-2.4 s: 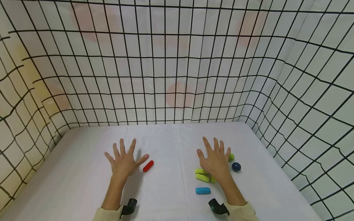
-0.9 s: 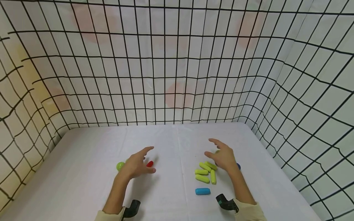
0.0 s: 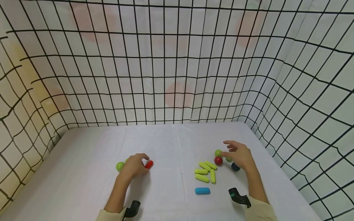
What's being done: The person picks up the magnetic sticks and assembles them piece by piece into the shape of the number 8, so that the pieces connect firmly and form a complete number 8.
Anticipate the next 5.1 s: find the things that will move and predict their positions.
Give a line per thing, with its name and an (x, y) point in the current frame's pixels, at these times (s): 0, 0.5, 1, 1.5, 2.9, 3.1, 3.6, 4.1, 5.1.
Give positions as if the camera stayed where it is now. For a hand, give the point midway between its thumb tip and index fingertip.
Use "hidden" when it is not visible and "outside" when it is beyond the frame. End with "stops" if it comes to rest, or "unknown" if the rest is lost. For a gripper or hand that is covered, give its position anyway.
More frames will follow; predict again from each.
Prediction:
red magnetic stick: (149, 165) (151, 165) (155, 161) (157, 160) (161, 161) (163, 161) (166, 163) (168, 164) (169, 165)
green magnetic ball: (229, 159) (229, 159) (231, 156) (232, 157) (196, 153) (191, 155) (183, 163) (181, 164) (179, 165)
left hand: (151, 165) (152, 165) (156, 163) (158, 161) (162, 161) (163, 162) (166, 163) (168, 165) (169, 165)
right hand: (225, 148) (230, 151) (232, 154) (232, 155) (197, 151) (192, 155) (184, 161) (182, 163) (180, 164)

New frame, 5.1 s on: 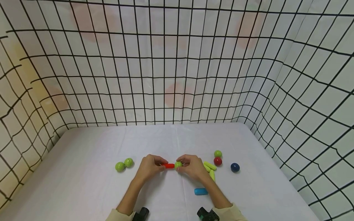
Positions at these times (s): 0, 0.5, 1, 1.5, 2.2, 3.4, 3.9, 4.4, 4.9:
green magnetic ball: (129, 163) (129, 163) (129, 163) (129, 163) (129, 161) (143, 156) (152, 166) (156, 167) (157, 167)
left hand: (168, 166) (167, 165) (152, 156) (137, 154) (134, 161) (148, 156) (156, 165) (160, 167) (161, 166)

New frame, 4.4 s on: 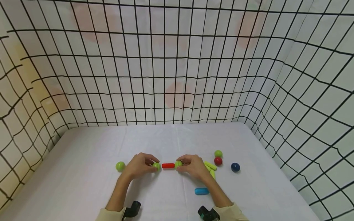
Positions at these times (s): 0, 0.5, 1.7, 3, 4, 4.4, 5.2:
yellow-green magnetic stick: (211, 166) (211, 166) (211, 166) (211, 166) (211, 166) (206, 163) (204, 163)
right hand: (179, 165) (179, 164) (197, 157) (209, 163) stops

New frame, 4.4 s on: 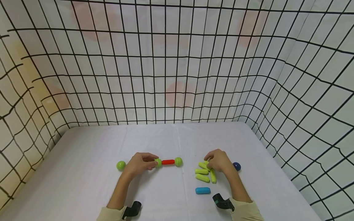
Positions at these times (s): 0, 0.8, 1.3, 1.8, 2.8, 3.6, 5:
yellow-green magnetic stick: (207, 163) (205, 163) (204, 162) (204, 162) (202, 157) (186, 159) (161, 166)
right hand: (209, 163) (207, 163) (206, 159) (207, 162) (204, 157) (187, 156) (163, 165)

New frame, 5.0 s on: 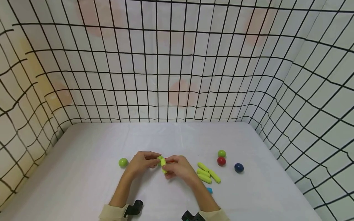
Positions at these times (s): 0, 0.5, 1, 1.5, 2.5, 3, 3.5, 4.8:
right hand: (165, 164) (166, 168) (165, 171) (164, 171) (162, 171) (165, 168) (171, 155) (164, 160)

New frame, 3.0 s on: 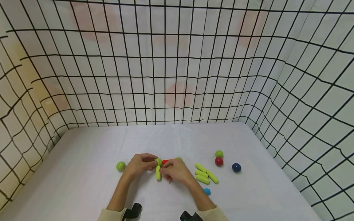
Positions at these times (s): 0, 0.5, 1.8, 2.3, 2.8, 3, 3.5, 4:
left hand: (160, 160) (161, 161) (160, 161) (160, 161) (150, 156) (139, 153) (122, 158) (124, 163)
right hand: (163, 170) (168, 157) (162, 161) (162, 161) (162, 161) (162, 161) (162, 157) (162, 156)

